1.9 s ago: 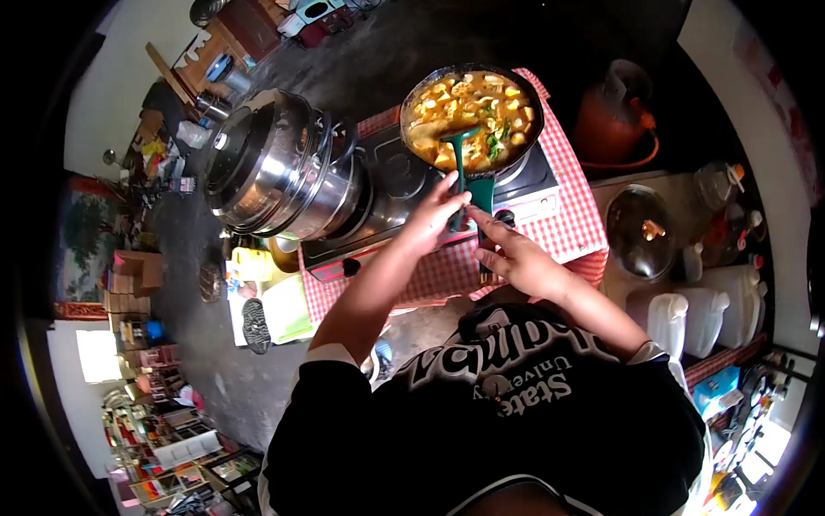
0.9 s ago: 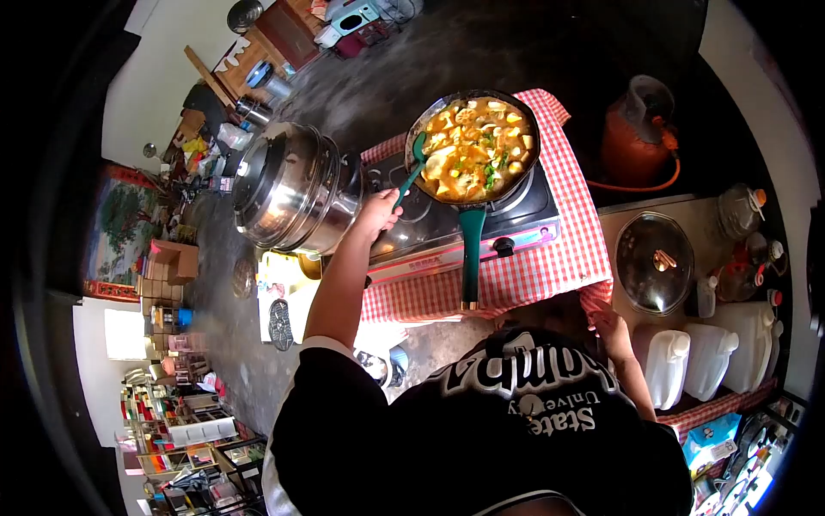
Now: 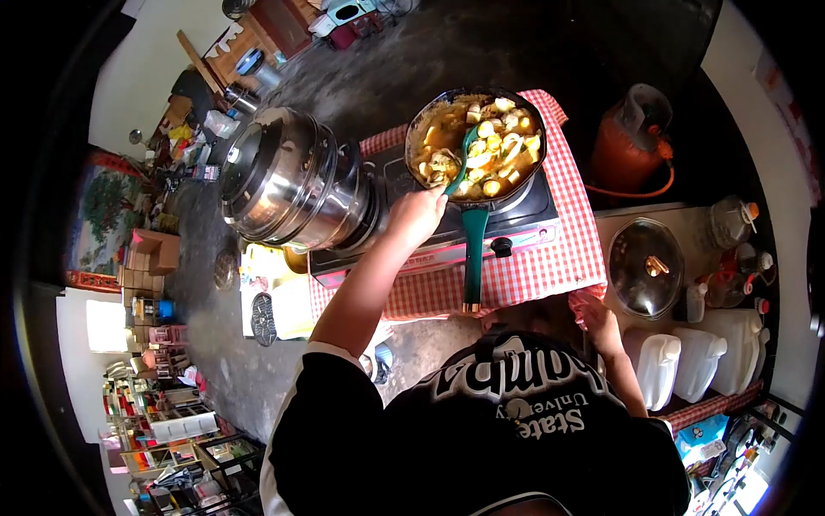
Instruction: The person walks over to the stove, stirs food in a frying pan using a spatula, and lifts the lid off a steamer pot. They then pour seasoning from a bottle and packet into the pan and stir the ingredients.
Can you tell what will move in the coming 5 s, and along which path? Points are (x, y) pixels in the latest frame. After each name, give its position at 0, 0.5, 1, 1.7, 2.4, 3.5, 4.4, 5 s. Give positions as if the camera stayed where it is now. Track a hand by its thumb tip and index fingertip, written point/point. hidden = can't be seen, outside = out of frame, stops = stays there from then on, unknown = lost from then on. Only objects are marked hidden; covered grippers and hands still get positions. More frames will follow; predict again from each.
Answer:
green spatula: (463, 165) (444, 184) (443, 189) (439, 166) (409, 142) (460, 165) (513, 182) (515, 132)
left hand: (444, 197)/(443, 190) (400, 240)/(401, 219) (405, 226)/(410, 210) (418, 203)/(417, 191) (389, 168)/(386, 163) (440, 202)/(436, 193) (447, 287)/(449, 266) (443, 299)/(442, 276)
right hand: (584, 308)/(580, 295) (580, 302)/(577, 289) (584, 298)/(581, 285) (587, 299)/(583, 286) (598, 312)/(596, 299) (589, 303)/(586, 291) (574, 220)/(566, 191) (553, 152)/(554, 148)

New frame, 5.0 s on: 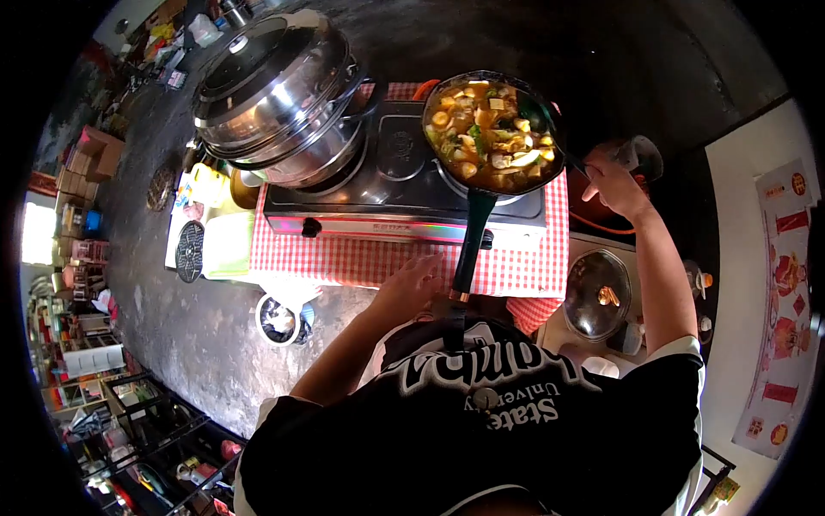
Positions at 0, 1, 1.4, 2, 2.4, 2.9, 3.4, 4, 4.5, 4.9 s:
green spatula: (557, 142) (544, 131) (557, 148) (531, 157) (527, 162) (527, 137) (492, 135) (526, 100) (552, 162) (537, 196)
left hand: (438, 282)/(437, 256) (431, 282)/(433, 258) (425, 286)/(429, 259) (422, 288)/(424, 263) (430, 285)/(432, 259) (434, 285)/(438, 262) (422, 295)/(421, 269) (402, 293)/(405, 265) (426, 273)/(432, 250) (527, 246)/(539, 248)
right hand: (587, 175)/(585, 171) (579, 152)/(577, 151) (592, 159)/(584, 171) (560, 181)/(551, 179) (559, 197)/(550, 189) (575, 173)/(569, 157) (559, 157)/(538, 141) (559, 121)/(556, 116) (603, 197)/(595, 195) (541, 265)/(547, 234)

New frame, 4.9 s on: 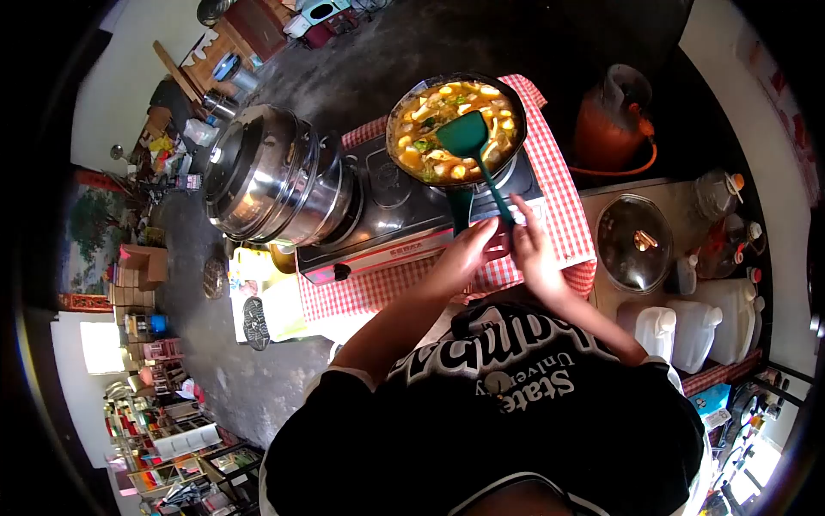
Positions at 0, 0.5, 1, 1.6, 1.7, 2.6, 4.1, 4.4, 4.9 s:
green spatula: (485, 172) (448, 161) (459, 173) (407, 162) (411, 158) (383, 149) (391, 153) (431, 153) (390, 153)
left hand: (491, 221)/(510, 218) (418, 220)/(416, 209) (420, 222)/(417, 210) (386, 206)/(381, 199) (388, 208)/(383, 200) (375, 212)/(369, 203) (381, 211)/(375, 197) (409, 206)/(406, 192) (380, 200)/(375, 188)
right hand: (516, 233)/(511, 202) (585, 293)/(590, 267) (599, 329)/(603, 311) (598, 344)/(602, 325) (600, 342)/(603, 324) (600, 329)/(602, 311) (599, 341)/(603, 320) (596, 341)/(597, 332) (600, 336)/(602, 324)

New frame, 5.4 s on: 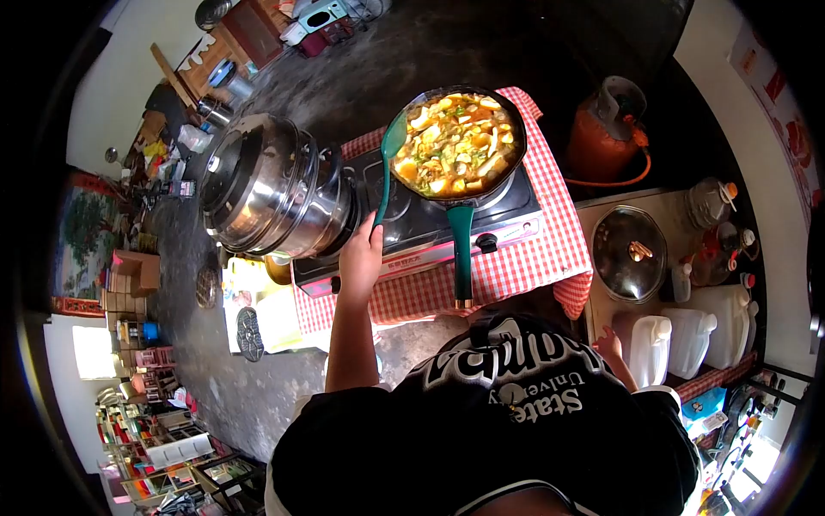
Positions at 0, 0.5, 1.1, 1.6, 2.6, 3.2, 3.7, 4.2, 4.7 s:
green spatula: (387, 172) (393, 174) (386, 169) (404, 158) (454, 180) (425, 179) (414, 150) (408, 167) (434, 167)
left hand: (379, 227)/(374, 214) (383, 229)/(377, 215) (380, 216)/(374, 205) (393, 183)/(398, 183) (425, 231)/(425, 213) (394, 217)/(398, 201) (395, 184)/(390, 174) (388, 190)/(398, 194) (420, 184)/(434, 187)

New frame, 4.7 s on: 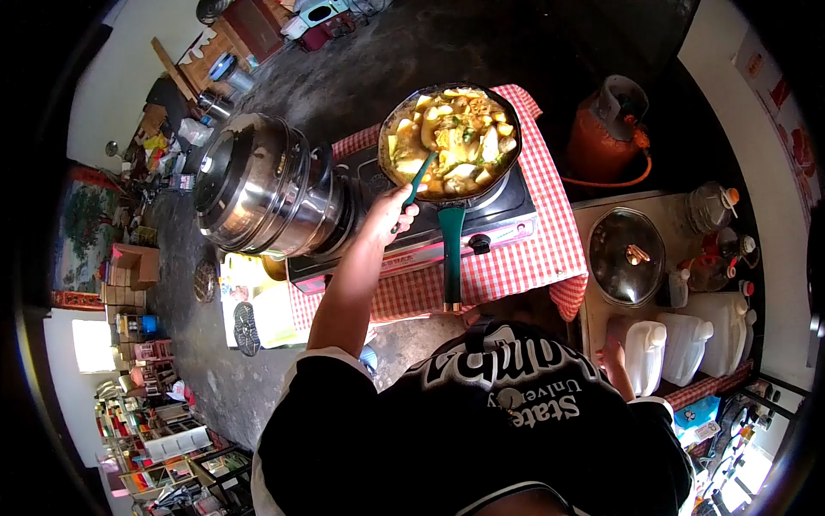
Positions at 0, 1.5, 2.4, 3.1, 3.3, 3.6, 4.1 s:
green spatula: (424, 168) (403, 171) (436, 161) (419, 174) (424, 171) (424, 157) (434, 161)
left hand: (410, 185)/(424, 188) (385, 185)/(398, 192) (417, 183)/(426, 188) (384, 221)/(380, 207) (392, 222)/(387, 207) (391, 200)/(389, 187) (403, 201)/(398, 191)

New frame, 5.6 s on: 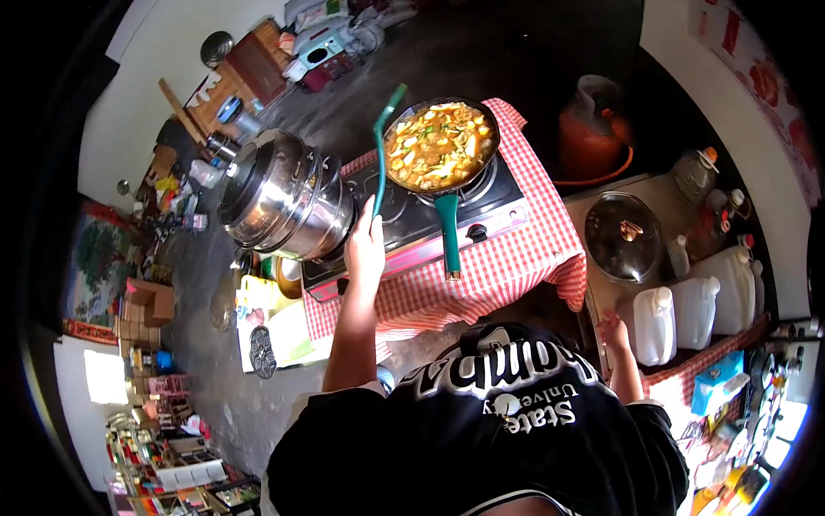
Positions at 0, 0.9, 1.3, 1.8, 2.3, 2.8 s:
green spatula: (382, 152) (397, 174) (415, 166) (393, 187) (428, 167) (491, 127)
left hand: (378, 215)/(372, 197) (379, 212)/(380, 198) (397, 210)/(396, 197) (388, 252)/(390, 239) (422, 232)/(418, 204) (367, 293)/(346, 275)
right hand: (601, 322)/(601, 309) (569, 430)/(575, 419) (596, 372)/(597, 361) (595, 293)/(602, 305) (460, 238)/(448, 227) (521, 157)/(521, 148)

